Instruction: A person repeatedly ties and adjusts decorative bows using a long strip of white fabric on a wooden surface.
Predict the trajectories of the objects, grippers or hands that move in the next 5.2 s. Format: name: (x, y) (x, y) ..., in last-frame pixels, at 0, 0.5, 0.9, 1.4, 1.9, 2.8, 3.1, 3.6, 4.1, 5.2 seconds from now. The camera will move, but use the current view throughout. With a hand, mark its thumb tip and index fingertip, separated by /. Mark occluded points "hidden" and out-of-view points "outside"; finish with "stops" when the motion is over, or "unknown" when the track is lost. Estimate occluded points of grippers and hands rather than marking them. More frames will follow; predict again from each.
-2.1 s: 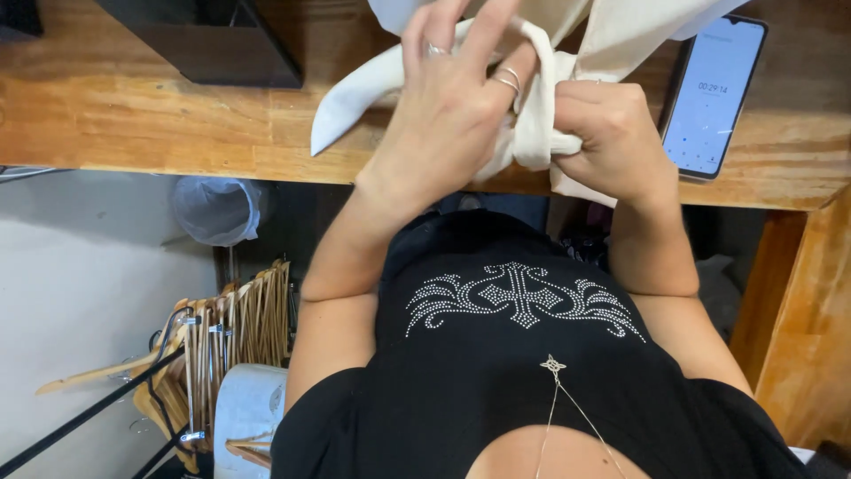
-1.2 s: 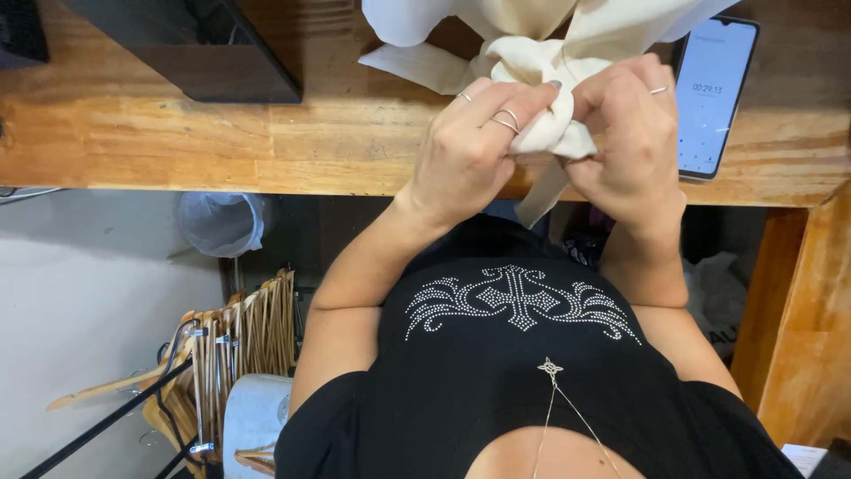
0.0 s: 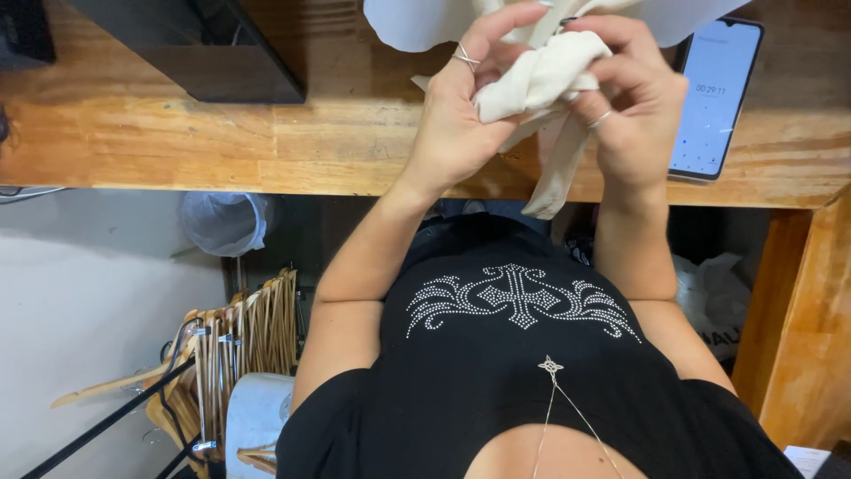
cream-white fabric with long ties: (548, 64) (582, 73) (576, 68) (555, 67) (557, 62) (586, 74) (573, 77) (621, 67) (608, 77) (598, 43)
left hand: (536, 110)/(540, 21) (544, 145)/(522, 10) (465, 74)/(413, 34) (483, 147)/(479, 134) (469, 101)/(473, 61) (422, 65)/(430, 61) (369, 57)/(367, 53) (367, 49)/(366, 52) (163, 74)/(160, 81) (478, 127)/(476, 113)
right hand: (565, 87)/(565, 81) (686, 85)/(682, 84) (749, 84)/(745, 95) (632, 72)/(623, 61) (568, 88)/(589, 42) (681, 87)/(673, 91) (713, 97)/(699, 109) (840, 148)/(836, 129) (838, 111)/(850, 81) (572, 104)/(610, 106)

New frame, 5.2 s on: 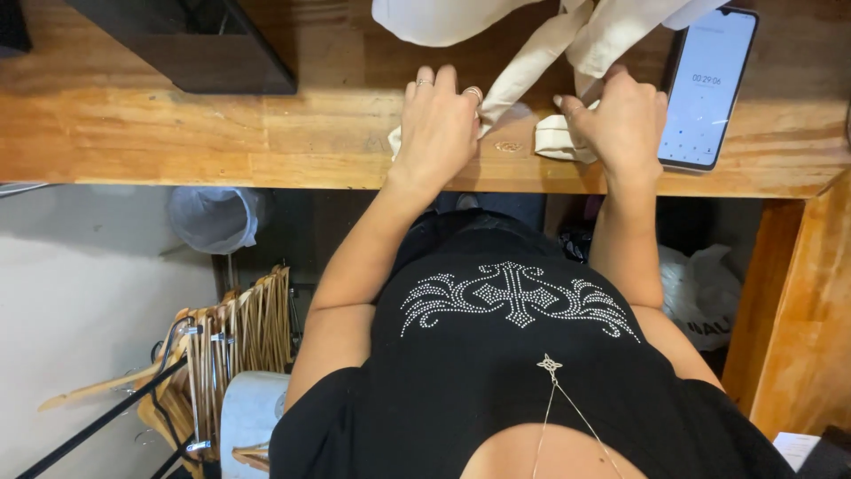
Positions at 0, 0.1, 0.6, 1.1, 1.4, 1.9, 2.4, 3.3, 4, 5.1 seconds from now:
cream-white fabric with long ties: (592, 32) (586, 34) (573, 43) (564, 67) (551, 70) (552, 64) (546, 49) (529, 71) (546, 61) (527, 71)
left hand: (471, 118)/(469, 104) (466, 108)/(471, 100) (419, 51)/(404, 5) (514, 173)/(578, 145) (519, 131)/(527, 110) (532, 117)/(518, 77) (502, 142)/(544, 97) (478, 157)/(478, 145) (526, 121)/(540, 102) (530, 119)/(533, 101)
right hand: (565, 96)/(604, 97) (567, 98)/(585, 103) (644, 86)/(626, 76) (554, 180)/(571, 173) (565, 197)/(556, 135) (614, 139)/(598, 128) (513, 138)/(538, 80) (567, 83)/(550, 75) (527, 120)/(525, 123) (552, 132)/(543, 145)

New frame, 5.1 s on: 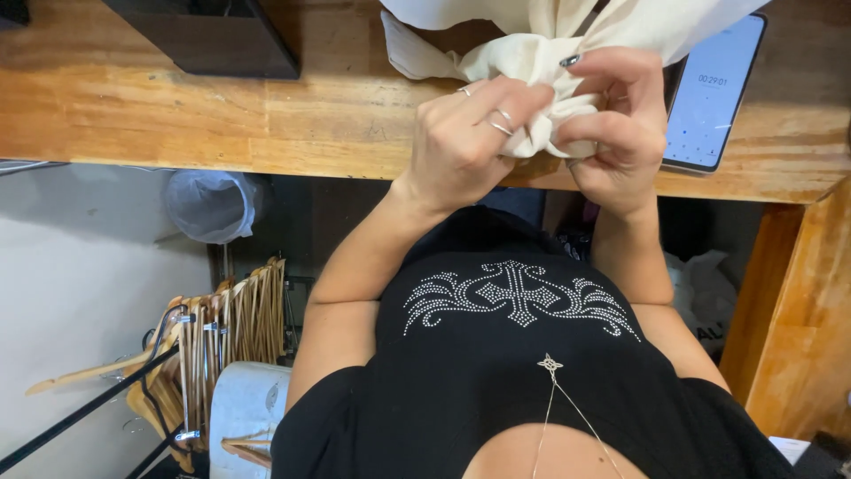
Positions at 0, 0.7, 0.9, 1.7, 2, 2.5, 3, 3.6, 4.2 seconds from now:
cream-white fabric with long ties: (543, 61) (556, 68) (556, 68) (564, 71) (570, 73) (583, 68) (571, 62) (555, 31) (563, 55)
left hand: (544, 110)/(547, 92) (509, 116)/(529, 72) (534, 118)/(548, 38) (495, 80)/(544, 24) (530, 128)/(525, 70) (447, 48)/(423, 57) (460, 95)/(451, 73) (480, 69)/(483, 8) (525, 68)/(507, 72)
right hand: (565, 124)/(554, 138) (580, 79)/(568, 89) (567, 76)/(560, 82) (614, 114)/(631, 129) (624, 110)/(647, 119) (712, 87)/(727, 113) (638, 116)/(659, 130) (620, 73)/(612, 67) (567, 72)/(578, 70)

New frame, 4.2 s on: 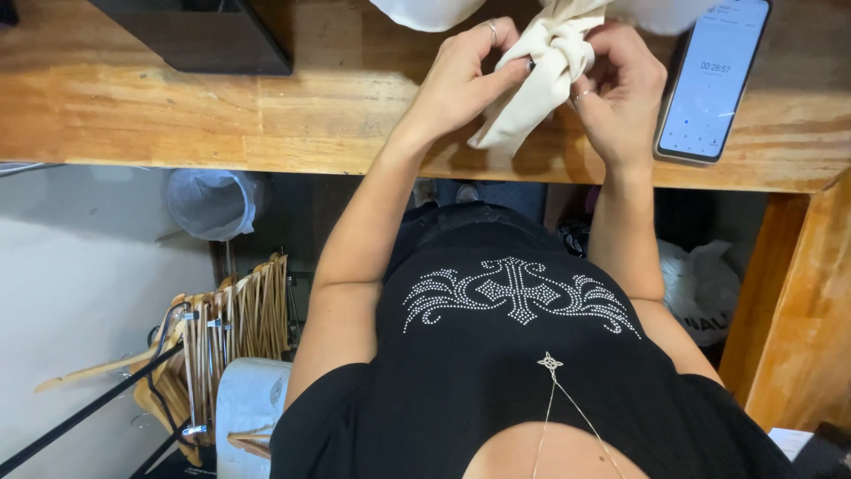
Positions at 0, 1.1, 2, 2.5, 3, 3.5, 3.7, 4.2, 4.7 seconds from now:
cream-white fabric with long ties: (561, 51) (597, 65) (568, 25) (564, 24) (559, 26) (555, 59) (552, 52) (537, 41) (553, 23)
left hand: (522, 64)/(504, 68) (88, 51)/(107, 24) (460, 92)/(440, 53) (415, 48)/(421, 38) (479, 91)/(499, 85) (531, 103)/(545, 87) (479, 62)/(489, 53) (549, 115)/(560, 81) (504, 117)/(519, 98)
right hand: (565, 67)/(576, 65) (718, 93)/(716, 117) (633, 89)/(620, 93) (533, 112)/(573, 94) (544, 136)/(542, 125) (576, 129)/(588, 85) (560, 155)/(567, 110) (539, 187)/(551, 157) (551, 108)/(542, 67)

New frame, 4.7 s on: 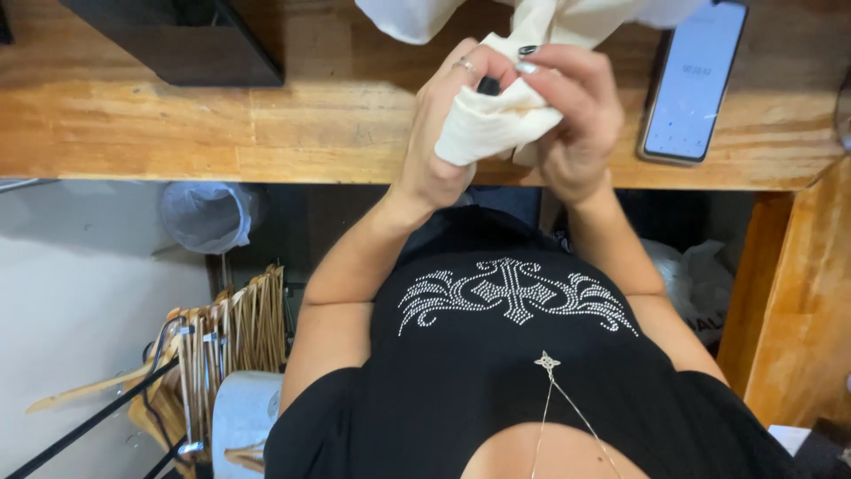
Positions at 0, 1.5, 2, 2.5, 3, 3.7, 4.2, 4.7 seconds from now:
cream-white fabric with long ties: (535, 32) (542, 62) (551, 75) (545, 69) (558, 61) (548, 52) (563, 66) (562, 71)
left hand: (490, 121)/(505, 104) (484, 17)/(517, 3) (576, 150)/(547, 50) (507, 105)/(536, 46) (506, 100)/(533, 56) (502, 110)/(522, 106) (530, 132)/(534, 58) (483, 103)/(415, 56)
right hand: (537, 113)/(527, 74) (526, 146)/(564, 130) (539, 104)/(551, 119) (562, 131)/(541, 80) (588, 111)/(608, 79) (567, 75)/(555, 61) (585, 104)/(595, 101) (671, 93)/(674, 94)

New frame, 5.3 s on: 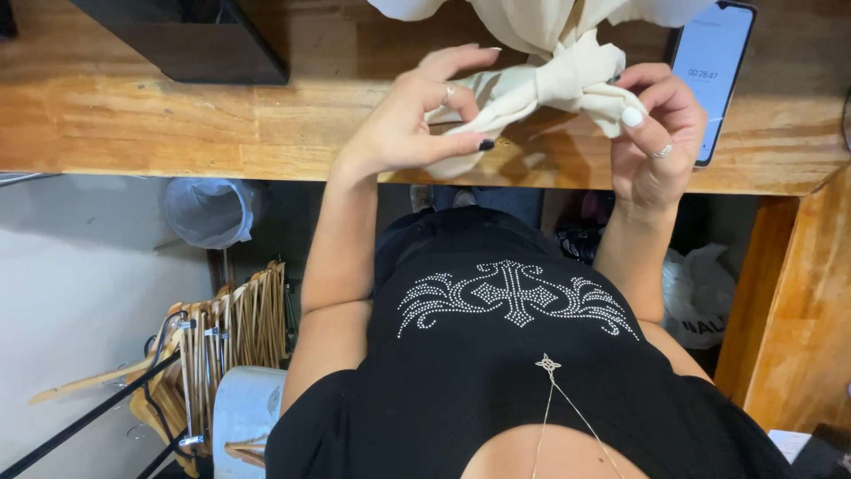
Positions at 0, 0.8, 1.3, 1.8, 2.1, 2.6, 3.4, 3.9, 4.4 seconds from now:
cream-white fabric with long ties: (566, 72) (551, 68) (537, 67) (534, 37) (563, 25) (551, 25) (527, 31) (543, 36) (539, 69)
left hand: (484, 141)/(470, 131) (482, 82)/(451, 124) (138, 80)/(204, 132) (341, 38)/(337, 51) (442, 128)/(397, 94) (443, 99)/(444, 91) (466, 84)/(491, 96) (523, 187)/(539, 177) (504, 89)/(497, 89)
right hand: (630, 116)/(633, 119) (600, 87)/(606, 93) (702, 99)/(715, 103) (841, 174)/(809, 148) (743, 125)/(738, 131) (724, 146)/(783, 98) (509, 116)/(517, 58) (571, 41)/(564, 70) (536, 123)/(532, 126)

